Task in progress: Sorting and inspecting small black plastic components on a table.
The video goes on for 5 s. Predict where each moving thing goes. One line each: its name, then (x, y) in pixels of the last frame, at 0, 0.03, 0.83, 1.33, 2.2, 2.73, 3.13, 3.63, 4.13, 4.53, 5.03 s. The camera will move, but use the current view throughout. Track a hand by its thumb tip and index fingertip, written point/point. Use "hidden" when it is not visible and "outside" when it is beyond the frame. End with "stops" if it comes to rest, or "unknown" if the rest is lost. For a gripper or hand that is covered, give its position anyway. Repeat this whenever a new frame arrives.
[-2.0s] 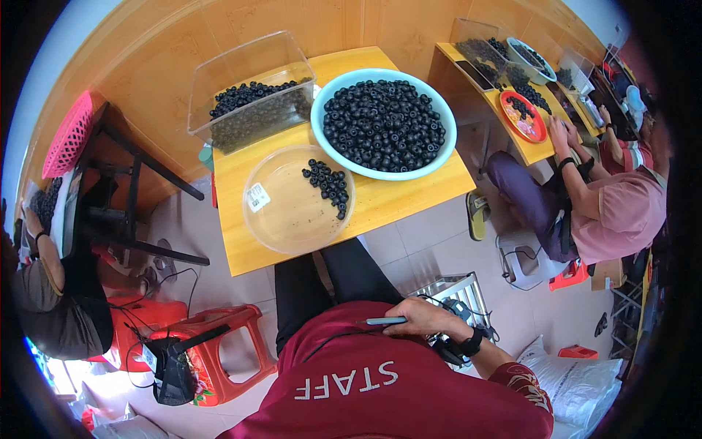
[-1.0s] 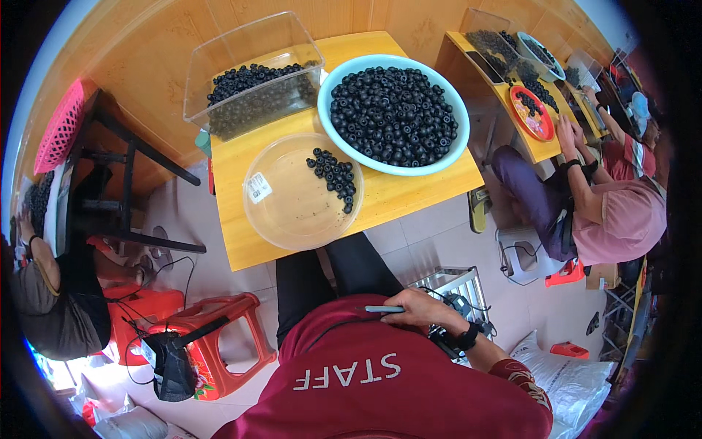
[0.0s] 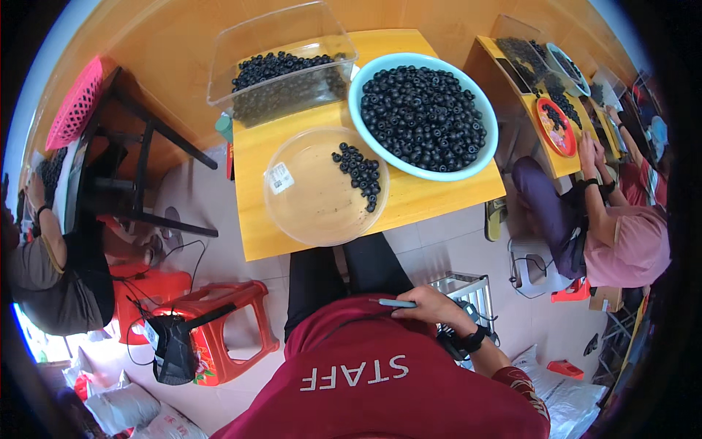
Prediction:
small knife with light blue handle: (397, 303) (398, 302) (409, 261) (399, 245) (389, 198) (384, 194) (365, 205) (333, 223) (334, 220) (359, 211) (336, 216)
round clear plastic dish: (326, 185) (326, 185) (326, 185) (326, 185) (321, 193) (318, 191) (312, 188) stops
small black plastic component: hidden hidden hidden (331, 180) (270, 212) (281, 206) (318, 204) (315, 213) (313, 216) (319, 219) (322, 240)
left hand: (256, 340)/(266, 348) (256, 342)/(265, 350) (325, 165)/(330, 153) (331, 178)/(331, 174) (278, 217)/(268, 208) (288, 210)/(278, 198) (317, 211)/(319, 196) (307, 212)/(311, 202) (305, 214)/(307, 208) (311, 220)/(311, 212) (317, 237)/(314, 224)
right hand: (394, 318)/(396, 312) (394, 317)/(396, 311) (411, 265)/(409, 255) (393, 247)/(395, 235) (380, 212)/(387, 187) (371, 204)/(378, 185) (375, 218)/(372, 207) (344, 230)/(339, 219) (346, 227)/(341, 216) (350, 222)/(350, 201) (326, 240)/(322, 235)

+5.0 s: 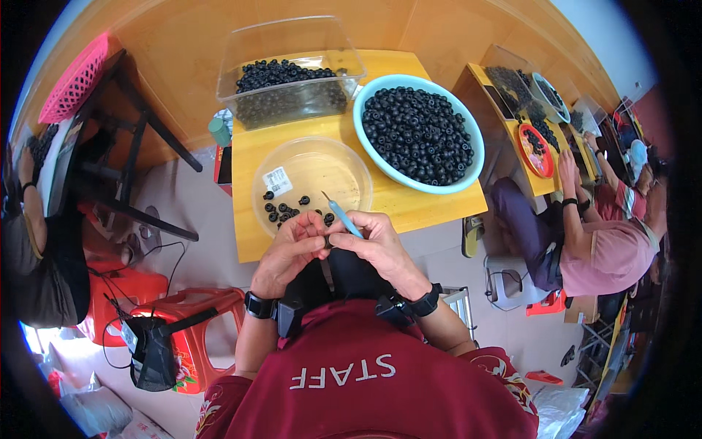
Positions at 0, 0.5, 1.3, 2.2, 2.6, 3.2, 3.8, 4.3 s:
small knife with light blue handle: (343, 217) (346, 223) (423, 170) (350, 231) (344, 233) (345, 231) (338, 235) (430, 121)
left hand: (323, 237)/(319, 225) (325, 239)/(321, 230) (306, 221)/(308, 210) (317, 220)/(320, 207) (314, 221)/(317, 210) (314, 225)/(318, 218) (326, 233)/(324, 218) (281, 212)/(279, 202)
right hand: (333, 240)/(328, 236) (335, 239)/(331, 237) (418, 179)/(422, 167) (357, 237)/(355, 228) (350, 240)/(349, 229) (355, 234)/(354, 224) (334, 246)/(334, 226) (423, 139)/(429, 121)

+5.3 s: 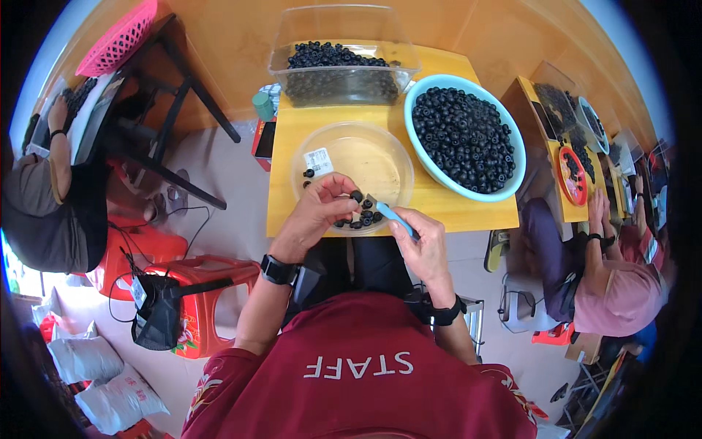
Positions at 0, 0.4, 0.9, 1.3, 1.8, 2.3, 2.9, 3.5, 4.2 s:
small knife with light blue handle: (392, 216) (380, 220) (379, 217) (398, 212) (376, 212) (390, 206) (381, 231) (388, 225) (502, 117)
small black plastic component: (356, 196) (358, 203) (357, 210) (363, 216) (361, 237) (361, 222) (357, 219) (362, 227) hidden
left hand: (355, 202)/(353, 190) (350, 205)/(356, 192) (345, 208)/(347, 200) (354, 216)/(358, 205) (354, 235)/(359, 218) (354, 222)/(356, 213) (347, 213)/(350, 206) (355, 224)/(357, 212) (338, 197)/(340, 198)
right hand: (393, 223)/(393, 213) (384, 227)/(384, 216) (384, 223)/(384, 213) (385, 221)/(388, 205) (363, 234)/(361, 230) (386, 220)/(383, 218) (382, 238)/(386, 232) (377, 237)/(381, 211) (494, 127)/(501, 114)

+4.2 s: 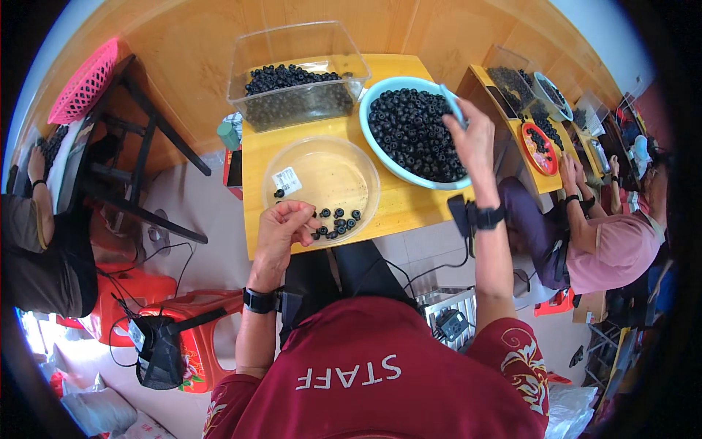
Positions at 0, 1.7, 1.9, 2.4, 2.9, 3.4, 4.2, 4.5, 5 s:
small knife with light blue handle: (453, 105) (357, 212) (364, 212) (357, 216) (363, 217) (371, 218) (368, 210) (342, 217) (342, 216)
small black plastic component: (279, 193) (279, 193) (279, 193) (279, 193) (279, 193) (292, 195) (318, 199) (322, 203) (318, 206)
left hand: (309, 210)/(311, 211) outside unknown
right hand: (447, 117)/(452, 103) (359, 220)/(358, 219) (365, 220)/(364, 217) (359, 223)/(359, 219) (363, 223)/(363, 221) (370, 222)/(370, 219) (369, 218)/(368, 214) (349, 223)/(348, 215) (349, 222)/(347, 213)

